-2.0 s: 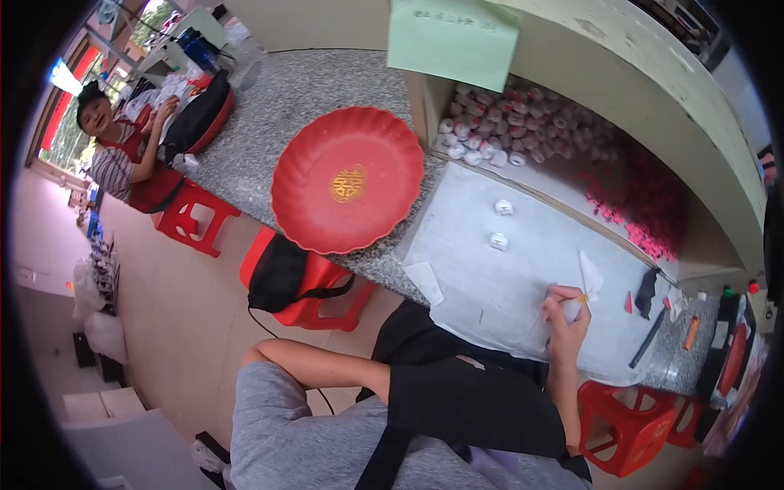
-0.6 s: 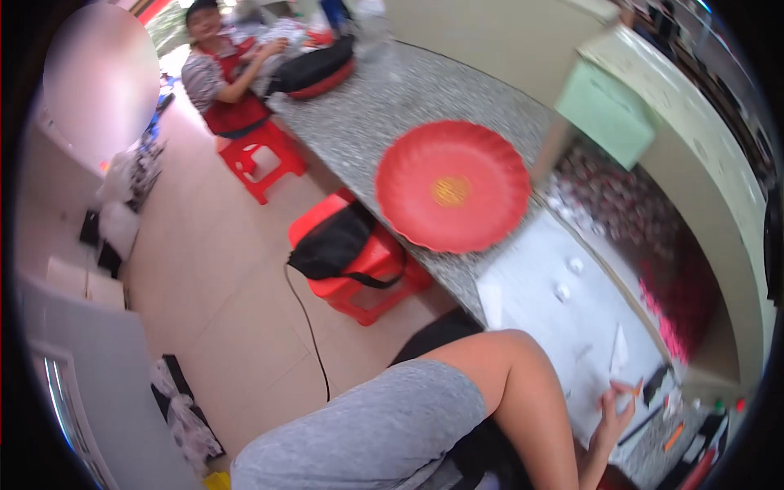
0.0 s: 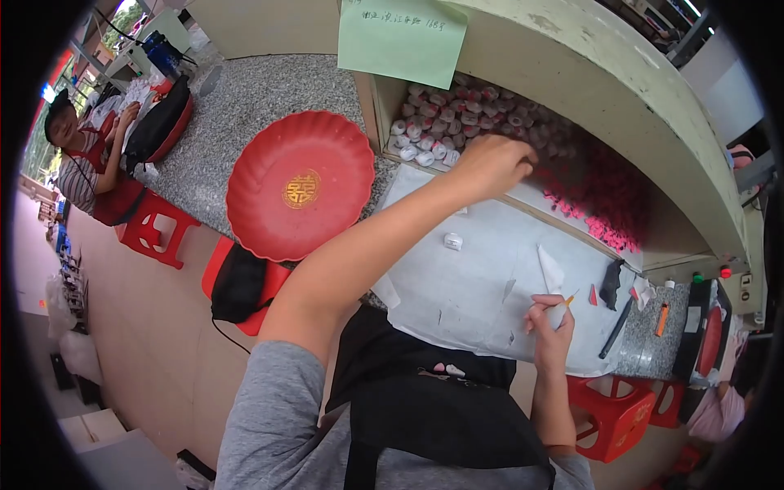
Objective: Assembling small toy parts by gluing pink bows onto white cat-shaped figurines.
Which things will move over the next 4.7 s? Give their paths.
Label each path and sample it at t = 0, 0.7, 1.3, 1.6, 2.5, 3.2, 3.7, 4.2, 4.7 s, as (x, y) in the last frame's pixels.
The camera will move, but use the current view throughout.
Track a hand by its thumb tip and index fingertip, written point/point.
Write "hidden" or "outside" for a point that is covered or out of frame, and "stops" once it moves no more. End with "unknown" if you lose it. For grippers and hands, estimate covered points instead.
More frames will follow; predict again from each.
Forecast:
translucent glue bottle with orange nozzle: (555, 315) (533, 302) (533, 293) (542, 284) (528, 320) (523, 324) (526, 325) (524, 327) (519, 319)
white cat head figurine: hidden hidden (476, 242) (460, 258) (468, 274) stops
left hand: (527, 176)/(532, 164) (502, 92)/(498, 73) (489, 250)/(490, 238) (465, 273)/(472, 261) (466, 288)/(466, 257) unknown
right hand: (535, 310)/(537, 300) (511, 296)/(515, 286) (528, 301)/(534, 274) (538, 293)/(548, 264) (506, 334)/(547, 315) (495, 338)/(538, 320) (497, 338)/(539, 322) (492, 342)/(538, 323) (493, 333)/(535, 315)

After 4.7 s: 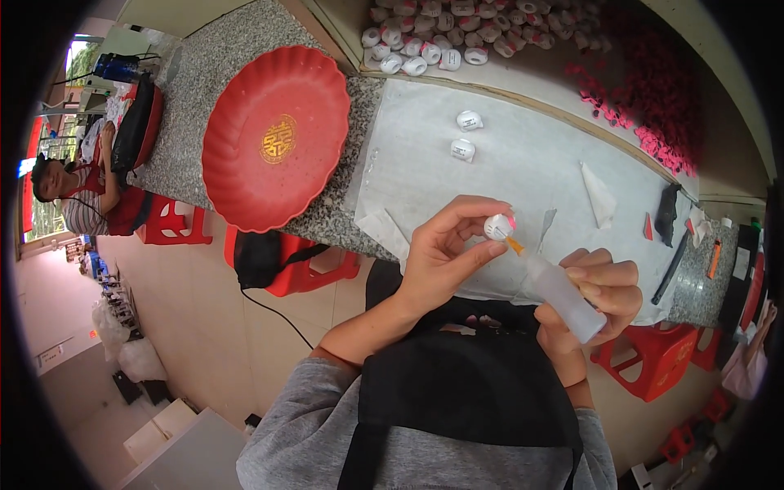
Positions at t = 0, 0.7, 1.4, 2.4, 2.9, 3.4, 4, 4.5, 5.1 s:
translucent glue bottle with orange nozzle: (564, 296) (614, 161) (580, 88) (543, 209) (553, 223) (541, 228) (527, 245) (535, 247) (536, 248)
white cat head figurine: (499, 227) (442, 194) (441, 193) (483, 223) (472, 213) (479, 219) (480, 231) (487, 247) (488, 251)
tiny pink and black toy sunglasses: hidden hidden hidden (503, 212) (496, 219) (480, 231) (483, 244) (490, 257) (491, 260)
left hand: (501, 250)/(503, 209) (450, 212)/(436, 171) (447, 213)/(434, 170) (484, 245)/(477, 200) (475, 233)/(466, 192) (475, 237)/(473, 203) (470, 247)/(477, 215) (478, 261)/(485, 236) (481, 264)/(484, 241)
right hand: (527, 316)/(585, 291) (596, 173)/(612, 150) (574, 94)/(574, 77) (508, 216)/(510, 207) (509, 227)/(514, 222) (499, 237)/(505, 230) (481, 258)/(497, 213) (487, 266)/(496, 233) (486, 266)/(499, 238)

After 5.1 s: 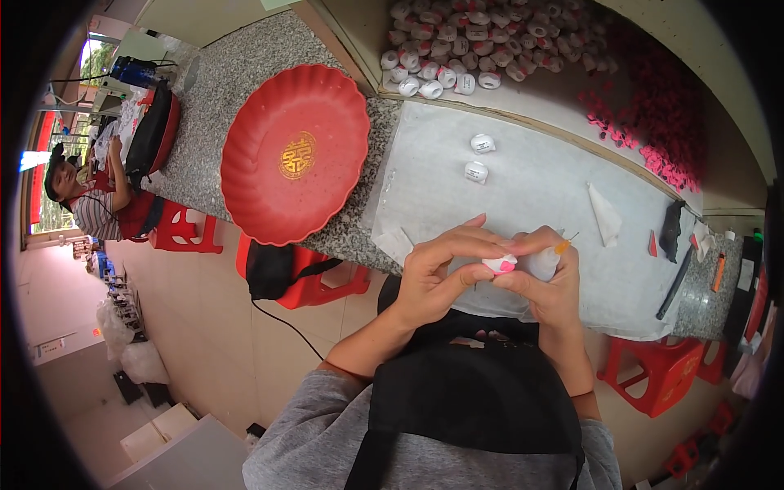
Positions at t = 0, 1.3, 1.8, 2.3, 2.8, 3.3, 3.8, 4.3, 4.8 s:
translucent glue bottle with orange nozzle: (544, 261) (539, 263) (590, 235) (592, 240) (588, 237) (611, 263) (572, 315) stops
white cat head figurine: (500, 263) (494, 262) (511, 197) (550, 173) stops
white cat head figurine: (489, 81) (489, 81) (489, 81) (489, 80) (489, 80) (495, 229) (498, 239) stops
left hand: (492, 276)/(495, 255) (487, 281)/(493, 248) (507, 210)/(520, 188) (487, 87)/(492, 71) (496, 99)/(497, 79) (491, 251)/(491, 220) (496, 259)/(491, 218) stops
right hand: (497, 278)/(510, 252) (496, 277)/(502, 245) (560, 228)/(568, 187) (581, 254)/(594, 217) (589, 251)/(594, 209) (613, 272)/(629, 244) (539, 340)/(594, 310) stops

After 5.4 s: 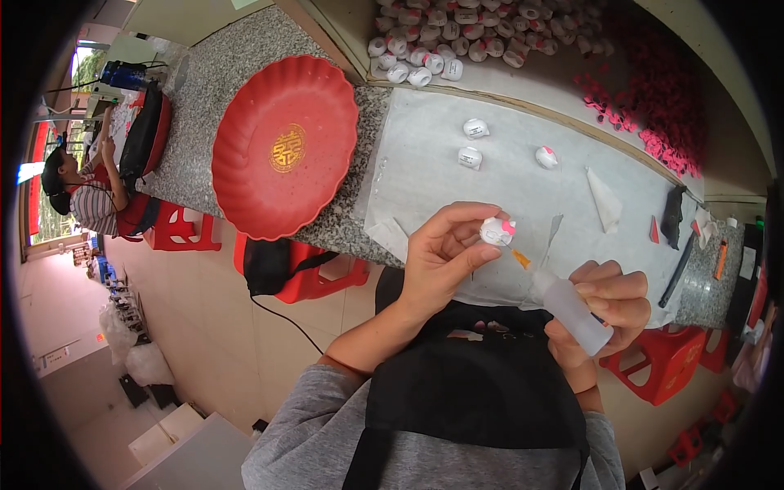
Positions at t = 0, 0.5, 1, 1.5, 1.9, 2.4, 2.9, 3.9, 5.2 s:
translucent glue bottle with orange nozzle: (572, 312) (566, 311) (619, 257) (586, 77) (578, 194) (564, 230) (570, 247) (546, 261) (603, 235)
white cat head figurine: (496, 232) (499, 237) (467, 211) (444, 205) (475, 211) (492, 237) (490, 232) (501, 262) (512, 185)
tiny pink and black toy sunglasses: hidden hidden hidden hidden (542, 176) (512, 224) (509, 253) (504, 272) hidden
left hand: (496, 254)/(491, 209) (502, 259)/(502, 220) (471, 232)/(460, 190) (449, 229)/(433, 185) (475, 229)/(467, 187) (490, 258)/(486, 216) (485, 249)/(482, 220) (495, 280)/(497, 256) (514, 65)/(523, 51)
right hand: (536, 332)/(591, 305) (520, 329)/(585, 307) (609, 260)/(638, 257) (582, 76)/(586, 59) (544, 188)/(543, 175) (520, 229)/(527, 221) (528, 252)/(535, 246) (498, 278)/(504, 243) (580, 224)/(597, 187)

